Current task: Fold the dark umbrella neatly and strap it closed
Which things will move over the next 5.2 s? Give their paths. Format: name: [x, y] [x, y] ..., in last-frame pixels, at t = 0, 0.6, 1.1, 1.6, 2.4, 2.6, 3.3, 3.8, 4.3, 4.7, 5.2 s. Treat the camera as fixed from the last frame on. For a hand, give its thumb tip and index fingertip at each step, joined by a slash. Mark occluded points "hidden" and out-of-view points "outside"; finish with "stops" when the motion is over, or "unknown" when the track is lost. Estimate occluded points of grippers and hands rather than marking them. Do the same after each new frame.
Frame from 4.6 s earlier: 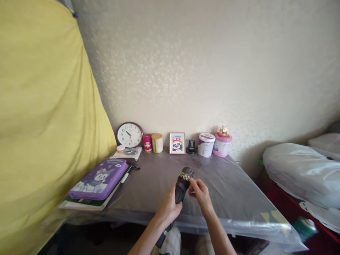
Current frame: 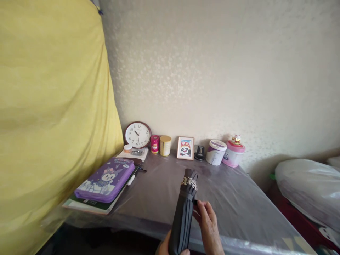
dark folding umbrella: [184, 214] [177, 204] [198, 212] [210, 207] [199, 183] [200, 180] [193, 186] [201, 184] [202, 192] [185, 185] [189, 195]
right hand: [199, 202]/[199, 208] [188, 192]/[179, 195] [204, 202]/[194, 207] [224, 207]/[217, 203] [227, 224]/[219, 222] [224, 224]/[217, 223] [217, 224]/[211, 222] [216, 218]/[211, 213] [223, 213]/[222, 215] [219, 217]/[214, 215] [214, 216]/[210, 213]

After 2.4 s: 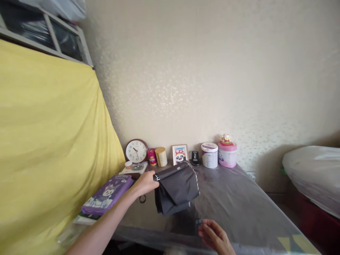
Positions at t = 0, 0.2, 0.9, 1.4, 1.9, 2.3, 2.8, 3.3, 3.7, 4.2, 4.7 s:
dark folding umbrella: [176, 186] [178, 183] [170, 189] [178, 186] [178, 194] [166, 189] [167, 198] [176, 205] [175, 189] [176, 191] [178, 209]
left hand: [156, 183]/[156, 181] [160, 175]/[157, 178] [161, 176]/[155, 178] [156, 175]/[155, 184] [155, 181]/[152, 189] [157, 189]/[153, 191] [155, 188]/[151, 196] [158, 194]/[154, 202] [150, 178]/[146, 189] [152, 180]/[148, 191] [162, 216]/[163, 215]
right hand: [204, 223]/[202, 223] [202, 223]/[200, 224] [196, 224]/[195, 224] [196, 219]/[195, 215] [198, 212]/[200, 215] [197, 217]/[197, 216] [193, 217]/[194, 215] [205, 201]/[205, 200] [202, 206]/[200, 206] [201, 198]/[200, 194] [211, 207]/[212, 206]

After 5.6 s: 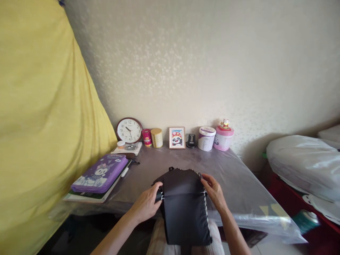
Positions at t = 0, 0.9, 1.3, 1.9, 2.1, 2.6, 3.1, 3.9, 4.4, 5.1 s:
dark folding umbrella: [184, 202] [185, 199] [208, 188] [184, 192] [183, 190] [178, 182] [178, 181] [179, 187] [176, 190] [177, 192]
left hand: [159, 199]/[164, 186] [162, 200]/[167, 186] [181, 195]/[185, 187] [163, 187]/[161, 190] [164, 194]/[165, 190] [161, 189]/[166, 182] [159, 159]/[160, 164] [156, 167]/[157, 169] [153, 178]/[158, 175] [162, 179]/[164, 181]
right hand: [202, 180]/[201, 176] [199, 169]/[199, 158] [226, 147]/[229, 141] [185, 157]/[187, 158] [182, 154]/[183, 154] [177, 152]/[179, 151] [174, 148]/[176, 149] [176, 160]/[175, 158] [189, 193]/[187, 194] [182, 174]/[180, 168]

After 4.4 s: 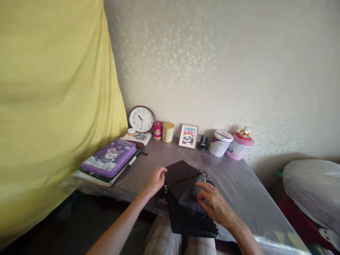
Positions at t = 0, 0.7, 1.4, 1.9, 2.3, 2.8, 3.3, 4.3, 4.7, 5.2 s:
dark folding umbrella: [186, 193] [189, 197] [190, 193] [188, 192] [186, 193] [186, 194] [189, 196] [188, 196] [189, 199] [191, 199]
left hand: [162, 175]/[167, 172] [174, 179]/[176, 181] [173, 173]/[172, 172] [168, 173]/[167, 168] [167, 178]/[173, 174] [168, 179]/[172, 177] [167, 180]/[171, 179] [166, 178]/[172, 176] [181, 185]/[184, 179] [177, 176]/[180, 174]
right hand: [201, 201]/[198, 201] [198, 179]/[196, 172] [197, 158]/[198, 158] [191, 164]/[192, 158] [186, 170]/[187, 161] [183, 174]/[181, 175] [212, 193]/[208, 189] [205, 196]/[202, 194] [202, 187]/[198, 187] [209, 172]/[209, 170]

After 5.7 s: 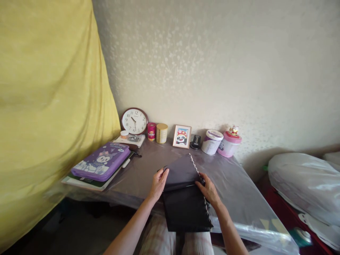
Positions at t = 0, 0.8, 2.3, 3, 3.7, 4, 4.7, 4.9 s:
left hand: [169, 170]/[172, 171] [168, 170]/[170, 168] [172, 184]/[174, 180] [170, 180]/[173, 179] [170, 175]/[174, 177] [170, 172]/[173, 173] [167, 174]/[165, 182] [165, 175]/[164, 182]
right hand: [197, 181]/[198, 174] [195, 173]/[193, 171] [203, 191]/[200, 187] [197, 203]/[194, 204] [200, 169]/[201, 164] [195, 177]/[197, 167] [194, 171]/[193, 173] [193, 171]/[192, 172]

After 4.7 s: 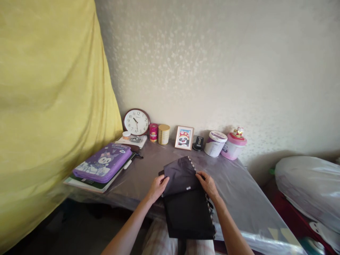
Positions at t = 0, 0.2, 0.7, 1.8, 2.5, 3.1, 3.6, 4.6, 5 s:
dark folding umbrella: [187, 197] [187, 196] [186, 197] [185, 199] [181, 201] [187, 203] [186, 201] [185, 195] [184, 195]
left hand: [168, 177]/[167, 185] [166, 177]/[165, 185] [164, 180]/[165, 183] [171, 190]/[175, 187] [162, 212]/[175, 198] [172, 191]/[176, 189] [170, 187]/[167, 196] [167, 178]/[165, 186] [164, 177]/[165, 183]
right hand: [197, 174]/[195, 176] [196, 174]/[194, 175] [194, 174]/[194, 177] [198, 211]/[195, 204] [190, 217]/[185, 218] [207, 190]/[205, 187] [200, 178]/[200, 177] [194, 171]/[195, 173] [191, 171]/[192, 174]

